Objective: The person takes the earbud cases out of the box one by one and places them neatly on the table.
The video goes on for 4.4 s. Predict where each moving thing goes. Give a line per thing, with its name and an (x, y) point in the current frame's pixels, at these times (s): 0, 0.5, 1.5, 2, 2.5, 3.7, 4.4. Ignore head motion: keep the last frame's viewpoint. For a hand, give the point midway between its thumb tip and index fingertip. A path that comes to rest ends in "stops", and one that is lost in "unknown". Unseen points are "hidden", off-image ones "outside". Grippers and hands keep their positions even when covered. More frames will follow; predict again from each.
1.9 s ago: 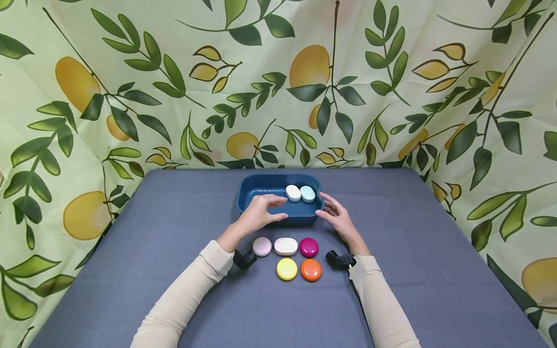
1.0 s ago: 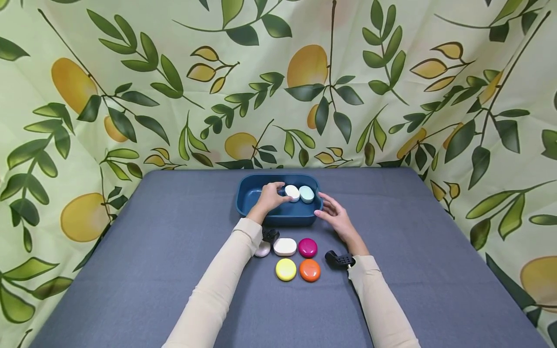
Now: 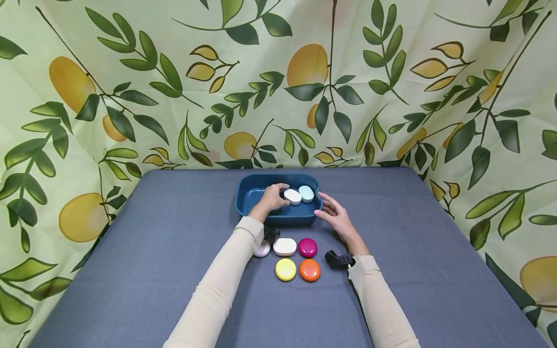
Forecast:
white oval earbud case: (292, 196) (292, 199) (295, 194) (291, 203) (277, 220) (261, 268) (260, 268)
left hand: (291, 195) (292, 199) (294, 195) (290, 205) (277, 223) (257, 273) (256, 271)

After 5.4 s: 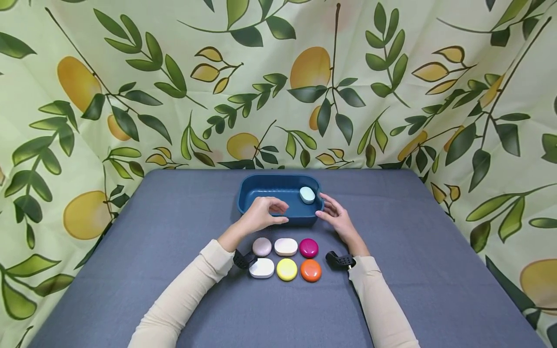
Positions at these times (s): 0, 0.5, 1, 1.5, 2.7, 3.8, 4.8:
pale mint oval earbud case: (307, 194) (307, 194) (307, 195) (307, 196) (306, 198) (301, 229) (310, 276)
left hand: (291, 217) (304, 199) (307, 193) (308, 197) (307, 200) (301, 234) (310, 283)

